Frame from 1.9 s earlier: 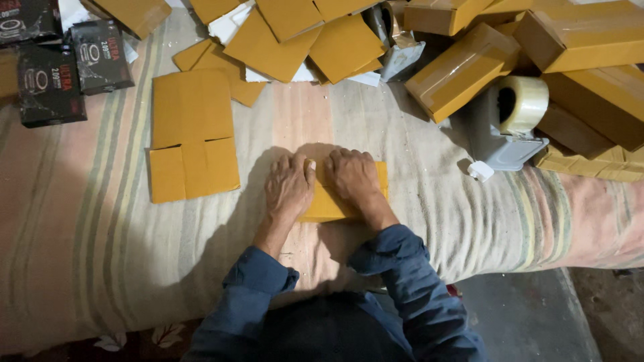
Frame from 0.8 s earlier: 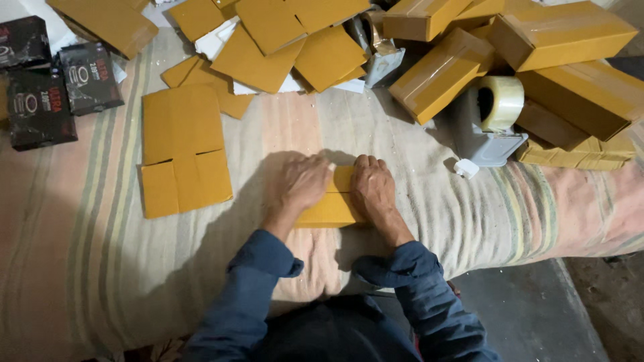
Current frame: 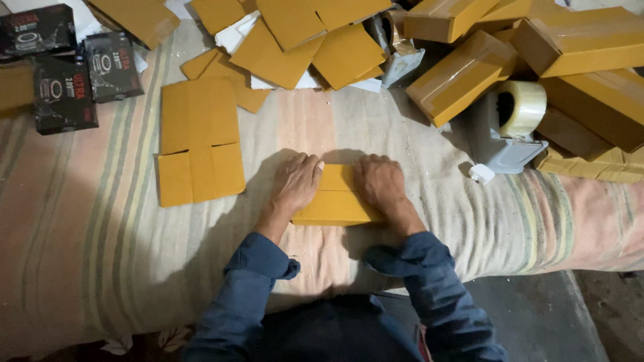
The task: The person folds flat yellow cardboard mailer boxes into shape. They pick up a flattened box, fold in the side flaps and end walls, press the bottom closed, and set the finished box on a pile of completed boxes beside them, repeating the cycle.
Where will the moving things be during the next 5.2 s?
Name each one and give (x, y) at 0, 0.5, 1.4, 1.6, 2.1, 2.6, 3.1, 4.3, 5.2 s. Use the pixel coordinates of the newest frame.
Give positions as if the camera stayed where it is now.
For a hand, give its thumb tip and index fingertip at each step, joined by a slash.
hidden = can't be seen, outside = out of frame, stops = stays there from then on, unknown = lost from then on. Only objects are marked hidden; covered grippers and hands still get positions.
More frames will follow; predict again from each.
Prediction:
yellow cardboard mailer box: (337, 193) (342, 193) (341, 190) (341, 190) (345, 194) (354, 199) (351, 156) hidden hidden
yellow cardboard mailer box: (200, 142) (200, 142) (200, 142) (200, 142) (200, 142) (200, 142) (200, 140) (302, 188) (317, 190)
left hand: (322, 163)/(318, 161) (337, 234)/(332, 173) (324, 213)/(315, 176) (314, 188)/(304, 166) (322, 188)/(301, 163) (294, 187)/(302, 171) (268, 167)/(244, 167) (300, 232)/(302, 209) (227, 185)/(238, 164)
right hand: (354, 166)/(360, 165) (327, 232)/(341, 168) (354, 214)/(370, 174) (369, 195)/(375, 168) (378, 205)/(386, 176) (396, 197)/(404, 171) (403, 170)/(397, 150) (420, 184)/(417, 173) (401, 181)/(393, 168)

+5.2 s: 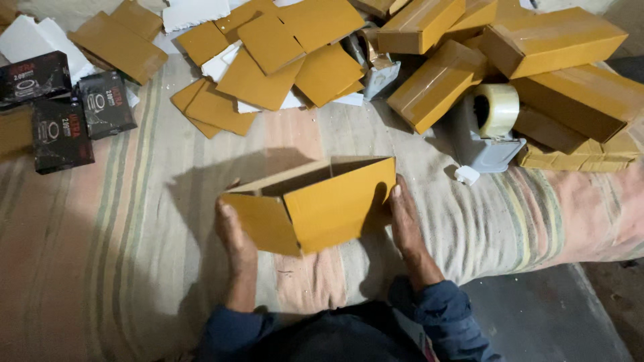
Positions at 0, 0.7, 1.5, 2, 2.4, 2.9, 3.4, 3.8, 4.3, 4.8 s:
yellow cardboard mailer box: (310, 204) (326, 189) (323, 189) (330, 192) (327, 198) (323, 196) (327, 196) stops
left hand: (223, 207)/(233, 185) (253, 181)/(259, 153) (297, 200)/(260, 162) (294, 206)/(288, 179) (296, 210)/(290, 182) (287, 198)/(275, 174) (322, 176)/(315, 166) (341, 175)/(330, 160) (311, 180)/(309, 169) (319, 178)/(316, 161)
right hand: (394, 188)/(385, 176) (408, 215)/(403, 175) (368, 189)/(376, 145) (280, 209)/(279, 177) (345, 178)/(362, 148) (351, 180)/(367, 150) (351, 184)/(366, 153) (353, 183)/(369, 152) (326, 180)/(329, 158) (340, 204)/(354, 157)

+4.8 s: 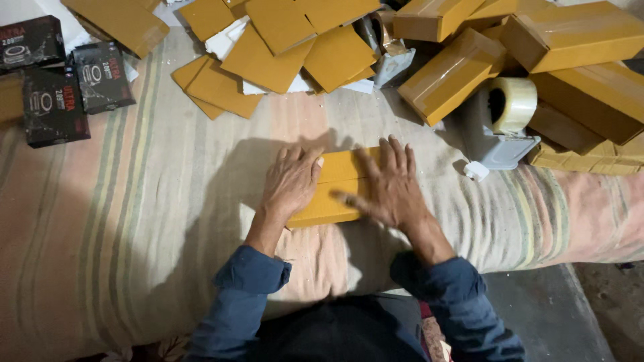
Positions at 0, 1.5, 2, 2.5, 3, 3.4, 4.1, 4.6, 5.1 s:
yellow cardboard mailer box: (334, 187) (324, 177) (320, 182) (317, 183) (321, 185) (323, 183) (320, 179) (319, 183) (325, 187)
left hand: (322, 166)/(320, 148) (297, 190)/(266, 144) (299, 199)/(258, 147) (309, 240)/(273, 190) (304, 229)/(279, 206) (296, 211)/(288, 187) (307, 206)/(298, 209) (302, 188)/(279, 169) (295, 191)/(290, 179)
right hand: (342, 193)/(359, 146) (372, 177)/(371, 134) (355, 184)/(365, 147) (359, 225)/(365, 199) (369, 196)/(365, 180) (334, 202)/(331, 151) (374, 166)/(371, 155) (349, 166)/(373, 131) (307, 184)/(322, 153)

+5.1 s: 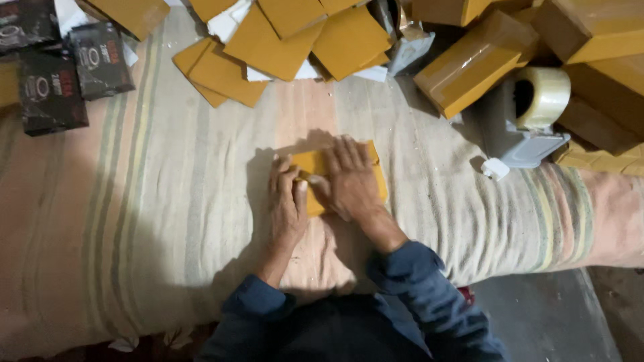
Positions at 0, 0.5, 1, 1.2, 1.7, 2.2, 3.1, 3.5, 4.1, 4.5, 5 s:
left hand: (302, 182)/(296, 169) (298, 185)/(298, 160) (297, 178)/(289, 149) (297, 181)/(284, 151) (336, 161)/(322, 137) (351, 152)/(337, 134) (311, 146)/(309, 147) (336, 217)/(327, 155) (322, 210)/(320, 161) (309, 213)/(304, 165) (318, 200)/(300, 162)
right hand: (314, 175)/(330, 143) (364, 163)/(384, 144) (304, 174)/(317, 142) (338, 169)/(355, 139) (353, 165)/(368, 138) (358, 163)/(371, 137) (341, 149)/(347, 144) (327, 219)/(337, 154) (337, 203)/(346, 153) (355, 206)/(369, 154) (349, 198)/(370, 154)

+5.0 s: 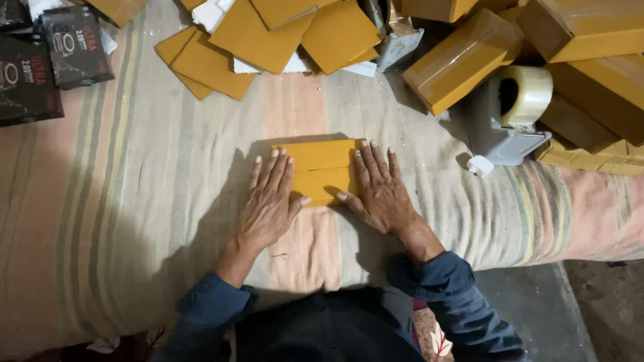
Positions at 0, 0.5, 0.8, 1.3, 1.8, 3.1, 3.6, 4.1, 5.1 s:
yellow cardboard mailer box: (320, 173) (322, 174) (320, 176) (321, 174) (319, 179) (320, 178) (325, 196) (326, 201) (325, 189)
left hand: (306, 196)/(289, 157) (308, 152)/(303, 135) (311, 138)/(306, 135) (315, 149)/(301, 142) (301, 173)/(264, 149) (299, 182)/(265, 144) (298, 245)/(289, 194) (283, 211)/(286, 192) (309, 179)/(296, 156)
right hand: (337, 194)/(358, 150) (329, 152)/(339, 137) (319, 146)/(326, 142) (325, 151)/(338, 140) (352, 172)/(374, 142) (343, 186)/(357, 147) (339, 231)/(347, 192) (315, 174)/(324, 144) (324, 169)/(335, 142)

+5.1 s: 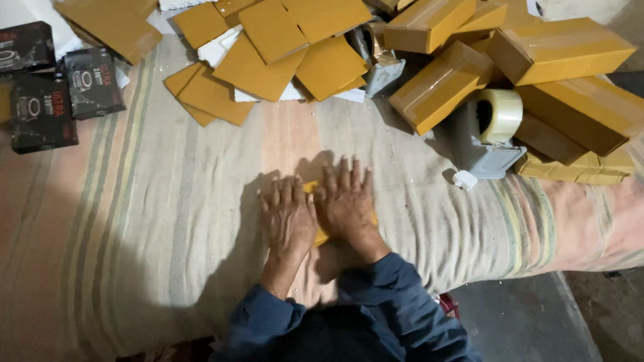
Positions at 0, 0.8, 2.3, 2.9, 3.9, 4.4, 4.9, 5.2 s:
flat yellow cardboard box blank: (304, 22) (304, 22) (304, 22) (304, 22) (315, 26) (320, 60) (335, 177) (331, 168)
left hand: (307, 200)/(294, 178) (296, 194)/(281, 173) (282, 215)/(260, 187) (251, 137)/(255, 130) (317, 92)/(280, 48) (270, 148)/(271, 122) (263, 260)/(266, 232) (274, 205)/(292, 180)
right hand: (321, 190)/(331, 164) (327, 183)/(340, 161) (355, 200)/(350, 177) (225, 302)/(209, 262) (318, 253)/(325, 221) (328, 231)/(345, 202) (360, 225)/(372, 189) (382, 192)/(392, 163)

